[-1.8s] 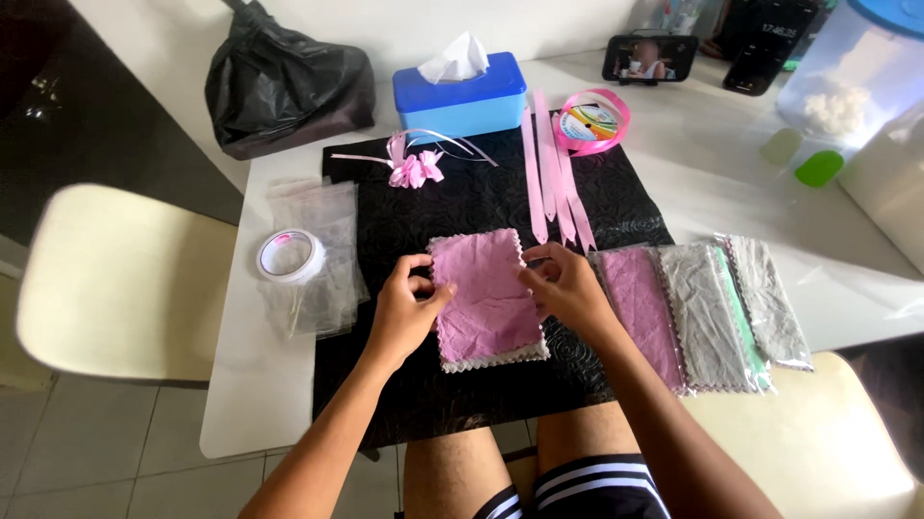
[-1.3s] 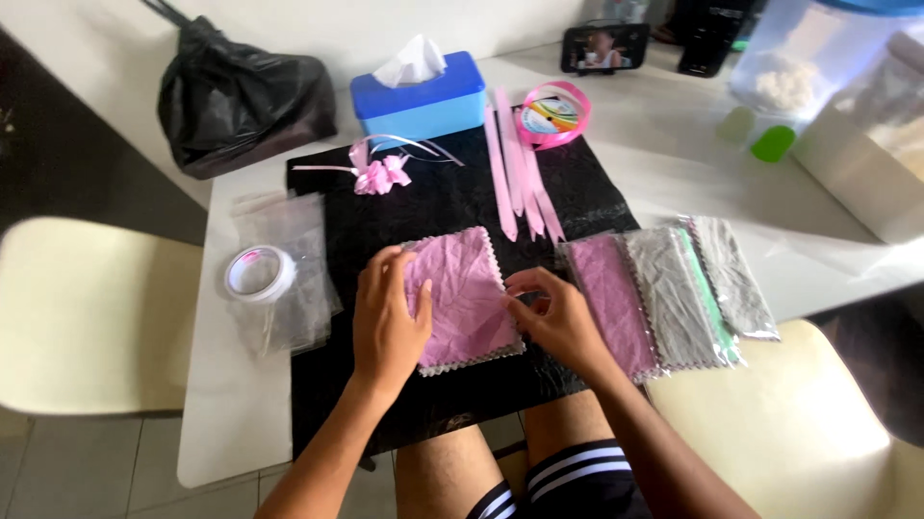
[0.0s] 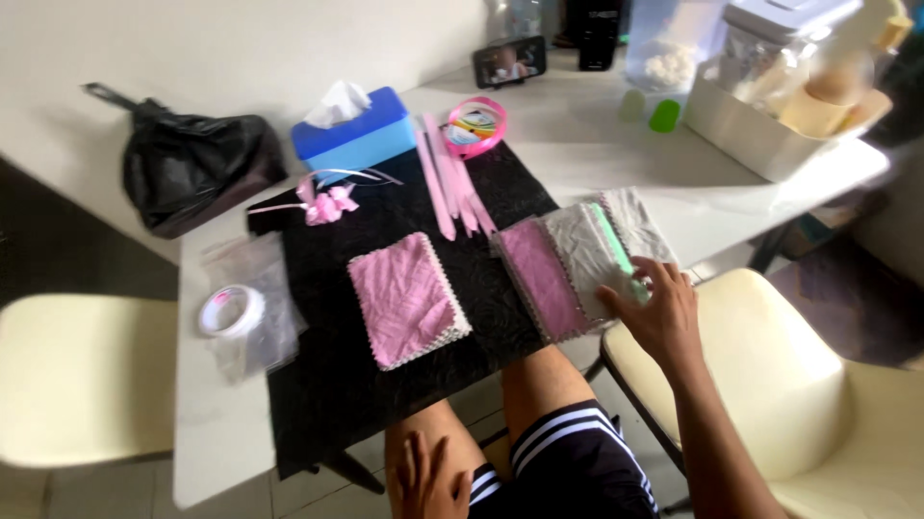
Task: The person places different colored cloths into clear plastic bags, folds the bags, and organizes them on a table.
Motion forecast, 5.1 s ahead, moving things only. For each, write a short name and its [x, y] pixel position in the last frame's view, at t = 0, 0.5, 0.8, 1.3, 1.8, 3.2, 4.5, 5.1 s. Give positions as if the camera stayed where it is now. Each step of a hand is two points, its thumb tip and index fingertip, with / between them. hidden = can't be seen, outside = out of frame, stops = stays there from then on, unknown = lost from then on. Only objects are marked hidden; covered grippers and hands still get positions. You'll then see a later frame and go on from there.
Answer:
gray and pink two-sided cloth: [589, 259] [591, 262] [597, 288] [414, 443] [443, 488] outside [457, 503] [455, 473]
clear plastic bag: [589, 257] [589, 259] [594, 284] [407, 427] [449, 463] [445, 490] [465, 493] [458, 471]
left hand: [467, 472]/[447, 442] [488, 444]/[478, 450] [526, 451]/[533, 461] [393, 431]/[411, 464] [444, 474]/[449, 474] [442, 500]/[444, 495] [455, 509]/[456, 491] [425, 509]/[434, 485]
right hand: [599, 293]/[628, 263] [637, 273]/[636, 262] [634, 293]/[642, 287] [480, 428]/[477, 421] [475, 386]/[474, 377] [498, 422]/[488, 406] [503, 462]/[473, 455] [507, 406]/[493, 399]

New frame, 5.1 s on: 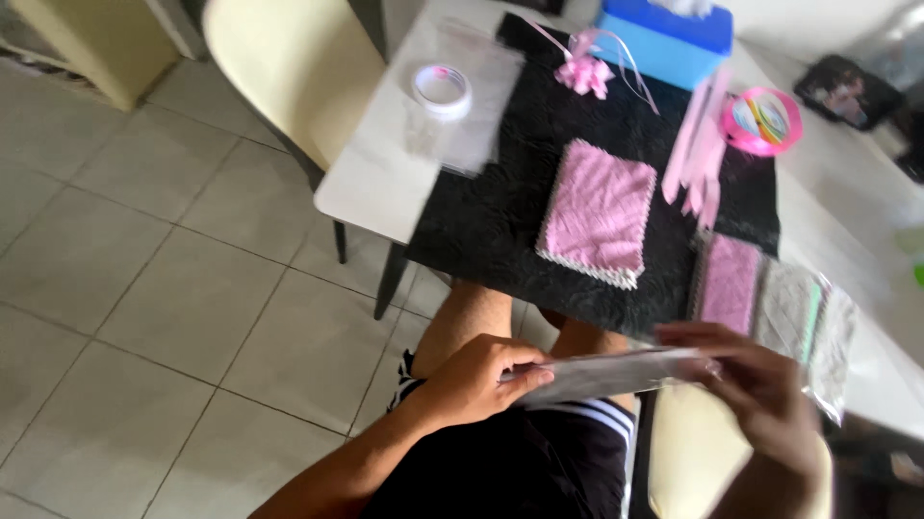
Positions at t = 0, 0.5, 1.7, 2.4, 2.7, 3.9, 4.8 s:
gray and pink two-sided cloth: [599, 376] [745, 345] [531, 165] [532, 128] [581, 151] [607, 214] [623, 208]
clear plastic bag: [599, 376] [535, 244] [485, 100] [477, 102] stops
white tape roll: [440, 91] [440, 91] [436, 60] [444, 89] stops
left hand: [553, 377]/[560, 366] [522, 251]/[544, 253] [437, 85]/[440, 78] [484, 67]/[488, 75] [572, 134]/[569, 144] [587, 175]/[576, 170] [633, 188]/[646, 164]
right hand: [692, 371]/[673, 354] [729, 304]/[722, 289] [504, 97]/[505, 108] [526, 39]/[529, 57] [596, 63]/[612, 54] [654, 183]/[651, 189] [659, 227]/[670, 215]

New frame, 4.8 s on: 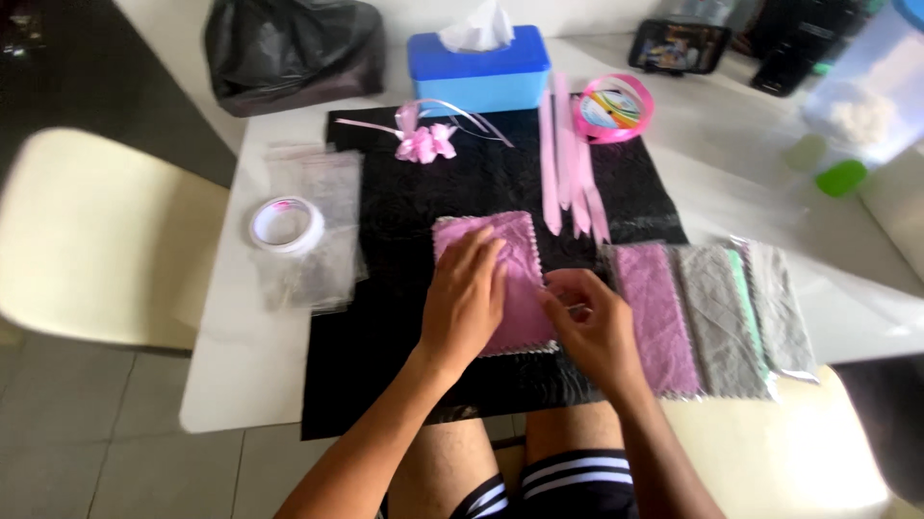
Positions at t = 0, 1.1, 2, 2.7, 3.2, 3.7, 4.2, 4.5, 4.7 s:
pink and gray two-sided cloth: [650, 317] [650, 316] [532, 485] [546, 490] [526, 455] [681, 336] [466, 336] [404, 258] [410, 252]
clear plastic bag: [650, 314] [652, 314] [555, 458] [554, 489] [525, 459] [403, 496] [375, 313] [327, 257] [328, 233]
left hand: [499, 268]/[501, 238] [586, 333]/[571, 277] [558, 465]/[551, 464] outside/[528, 507] [489, 516]/[487, 499] [405, 406]/[428, 396] [328, 300]/[367, 294] [302, 238]/[297, 232] [302, 243]/[298, 243]
right hand: [543, 298]/[550, 277] [647, 322]/[672, 298] [609, 386]/[600, 375] [588, 462]/[557, 447] [591, 410]/[561, 399] [632, 285]/[633, 301] [414, 291]/[410, 290] [333, 210]/[342, 206] [346, 203]/[353, 205]

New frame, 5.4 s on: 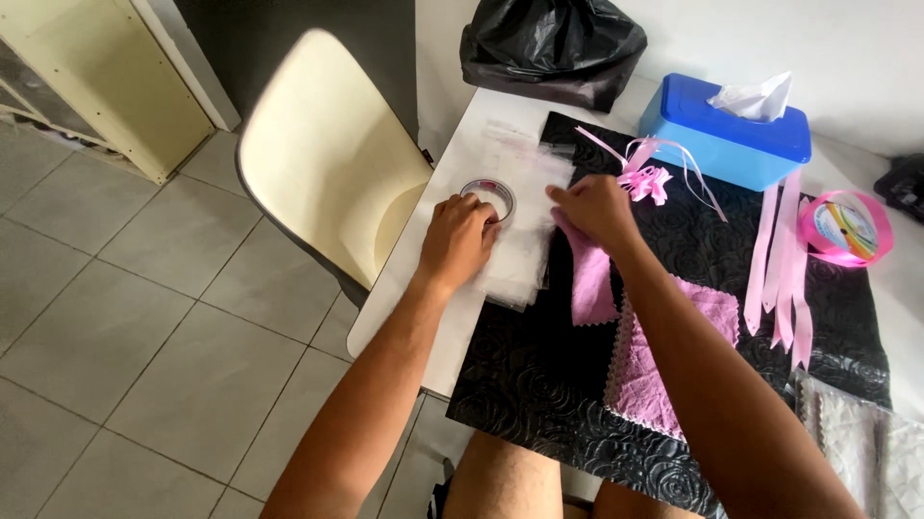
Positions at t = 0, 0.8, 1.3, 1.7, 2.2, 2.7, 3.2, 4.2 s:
pink and gray two-sided cloth: [589, 271] [813, 316] [874, 457] [872, 482] [844, 501] [727, 384] [712, 380] [724, 386]
clear plastic bag: [523, 223] [548, 213] [548, 242] stops
left hand: [497, 229]/[493, 226] [580, 276]/[575, 237] [807, 432]/[796, 438] [864, 494]/[839, 466] [783, 456]/[774, 459] [667, 318]/[660, 318] [654, 319]/[646, 292] [757, 430]/[750, 374]
right hand: [548, 197]/[563, 208] [801, 240]/[768, 251] [888, 382]/[835, 372] [845, 458]/[833, 445] [864, 458]/[838, 459] [764, 354]/[758, 344] [758, 349]/[766, 336] [903, 493]/[920, 486]

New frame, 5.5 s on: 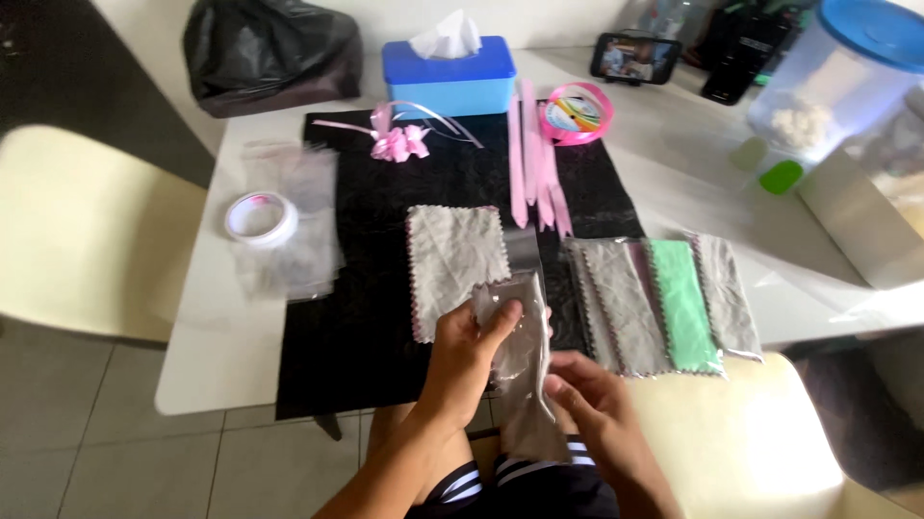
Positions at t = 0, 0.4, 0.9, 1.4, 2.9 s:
gray cloth in clear bag: [523, 368] [497, 414] [504, 422] [509, 425] [512, 422]
left hand: [521, 307]/[533, 313] [516, 397]/[514, 398] [522, 427]/[529, 402] [524, 433]/[530, 402] [517, 440]/[512, 424]
right hand: [552, 377]/[540, 371] [567, 346]/[552, 320] [559, 366]/[538, 374] [554, 388]/[540, 384] [535, 419]/[517, 410]

